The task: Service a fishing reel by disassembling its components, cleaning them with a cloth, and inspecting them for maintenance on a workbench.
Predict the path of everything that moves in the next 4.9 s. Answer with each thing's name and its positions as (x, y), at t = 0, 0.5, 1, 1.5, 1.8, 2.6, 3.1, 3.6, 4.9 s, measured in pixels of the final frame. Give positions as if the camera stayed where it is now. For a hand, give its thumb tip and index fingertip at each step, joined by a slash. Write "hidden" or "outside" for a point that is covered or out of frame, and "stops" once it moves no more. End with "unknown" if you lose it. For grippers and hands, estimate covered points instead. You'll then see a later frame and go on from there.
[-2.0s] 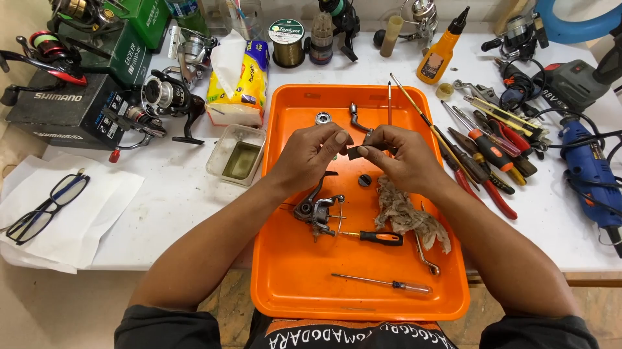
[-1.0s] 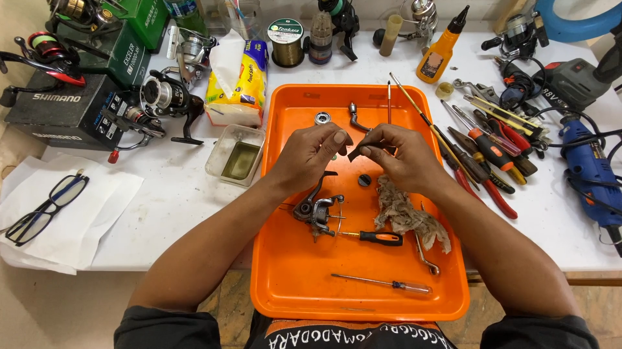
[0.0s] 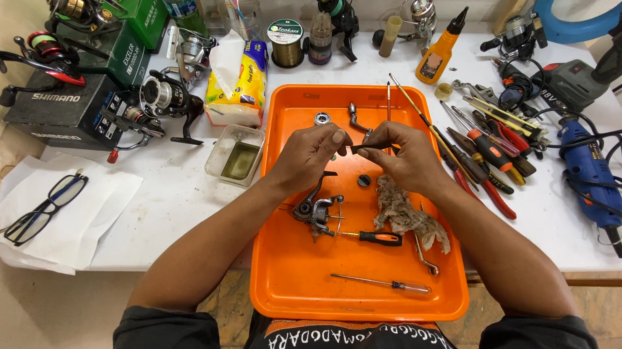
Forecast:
dark sandpaper strip: (358, 148) (356, 152) (355, 151) (357, 152) (356, 153) (364, 150) (357, 182) (365, 187) (371, 144)
tiny metal reel ring: hidden hidden hidden hidden hidden hidden (369, 156) hidden (358, 149)
left hand: (338, 128)/(348, 151) (338, 129)/(348, 150) (338, 128)/(349, 148) (339, 129)/(349, 149) (346, 134)/(350, 146) (346, 152)/(346, 152) (355, 161)/(362, 150) (360, 166)/(366, 153) (357, 154)/(357, 145)
right hand: (364, 147)/(364, 145) (362, 148)/(362, 147) (364, 146)/(363, 148) (361, 151)/(364, 151) (362, 150)/(363, 151) (373, 135)/(370, 130) (374, 154)/(376, 160) (369, 155)/(364, 163) (373, 146)/(374, 145)

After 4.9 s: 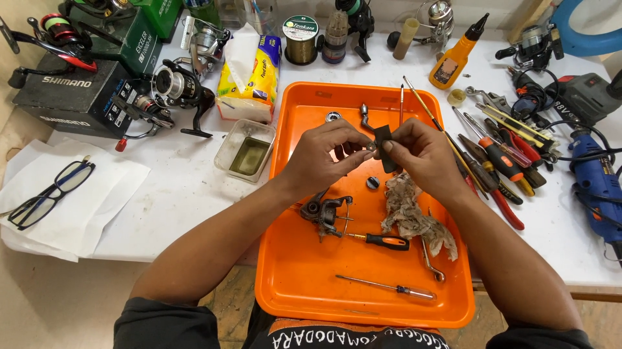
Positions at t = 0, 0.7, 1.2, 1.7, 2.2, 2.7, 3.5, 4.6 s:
dark sandpaper strip: (384, 143) (369, 141) (378, 139) (383, 139) (378, 141) stops
left hand: (371, 153)/(372, 144) (367, 153)/(368, 148) (371, 155)/(375, 152) (367, 151)/(368, 149) (371, 155)/(374, 157) stops
right hand: (386, 146)/(387, 145) (377, 154)/(377, 149) (378, 150)/(381, 131) (381, 149)/(378, 143) (376, 151)/(374, 154) (376, 154)/(374, 158) stops

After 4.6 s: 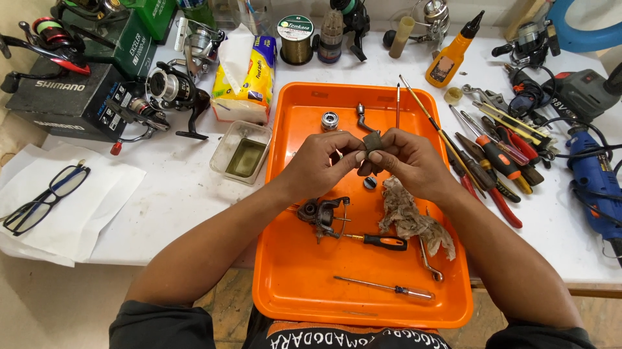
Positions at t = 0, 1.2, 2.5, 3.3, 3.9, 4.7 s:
dark sandpaper strip: (372, 143) (370, 143) (367, 141) (372, 141) (381, 130) (370, 142)
right hand: (369, 154)/(366, 158) (371, 151)/(372, 154) (377, 149)/(373, 141) (375, 148)/(373, 140) (385, 137)/(385, 135) (377, 149)/(371, 139)

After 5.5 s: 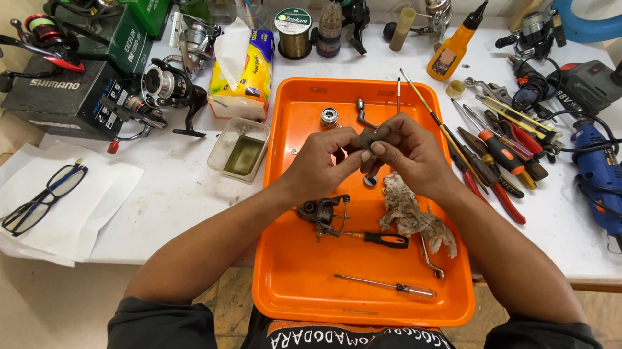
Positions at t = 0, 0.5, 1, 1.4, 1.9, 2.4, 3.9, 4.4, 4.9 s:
dark sandpaper strip: (368, 139) (365, 140) (369, 138) (366, 139) (368, 139) (371, 138) (372, 140) (372, 137) (381, 127)
right hand: (376, 147)/(374, 141) (373, 145)/(372, 141) (374, 145)/(373, 137) (376, 143)/(375, 137) (374, 144)/(374, 138) (376, 145)/(377, 139) (375, 147)/(376, 144) (377, 146)/(377, 146) (386, 135)/(386, 137)

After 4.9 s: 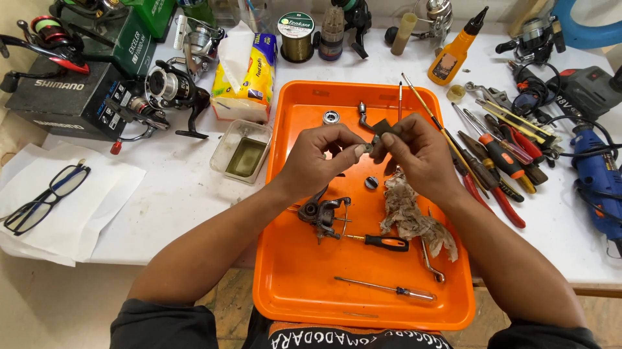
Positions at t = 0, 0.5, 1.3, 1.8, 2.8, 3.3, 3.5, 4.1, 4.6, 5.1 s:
dark sandpaper strip: (383, 129) (375, 137) (367, 143) (367, 143) (369, 142) (370, 144) (371, 145) (372, 146) (377, 141) (376, 141)
left hand: (362, 150)/(366, 150) (253, 126)/(248, 127) (243, 138)/(242, 136) (249, 134)/(243, 133) (275, 133)/(281, 131) (366, 155)/(370, 153) (371, 161)/(373, 155) (372, 157)/(375, 154) (379, 156)/(381, 155) (381, 157)/(383, 154)
right hand: (387, 137)/(388, 139) (380, 144)/(382, 147) (372, 150)/(375, 154) (372, 149)/(375, 152) (376, 150)/(378, 154) (377, 154)/(378, 153) (377, 154)/(378, 153) (378, 153)/(372, 155) (382, 148)/(377, 150) (383, 146)/(380, 151)

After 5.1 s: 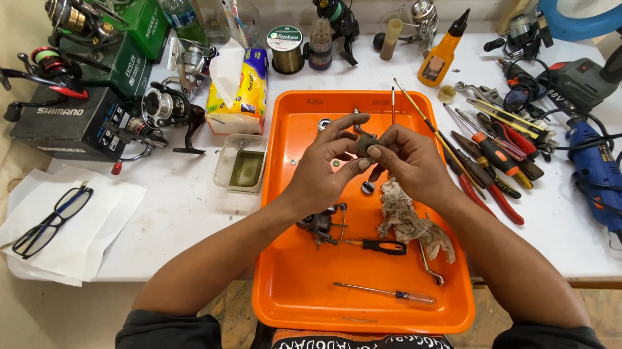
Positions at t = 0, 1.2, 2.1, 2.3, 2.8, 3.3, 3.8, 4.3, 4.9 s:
dark sandpaper strip: (365, 144) (365, 149) (387, 134) (372, 147) (371, 146) (371, 146) (372, 145) (372, 140) (364, 145)
left hand: (370, 160)/(373, 157) (365, 161)/(369, 157) (364, 159)/(365, 157) (365, 159)/(364, 158) (364, 160)/(367, 157) (365, 162)/(369, 156) (366, 162)/(371, 157) (358, 154)/(362, 149) (366, 162)/(368, 157)
right hand: (372, 149)/(370, 154) (374, 154)/(372, 153) (386, 143)/(384, 146) (371, 155)/(372, 159) (371, 154)/(365, 159) (373, 153)/(368, 159) (373, 150)/(364, 159) (377, 152)/(370, 142) (373, 152)/(364, 156)

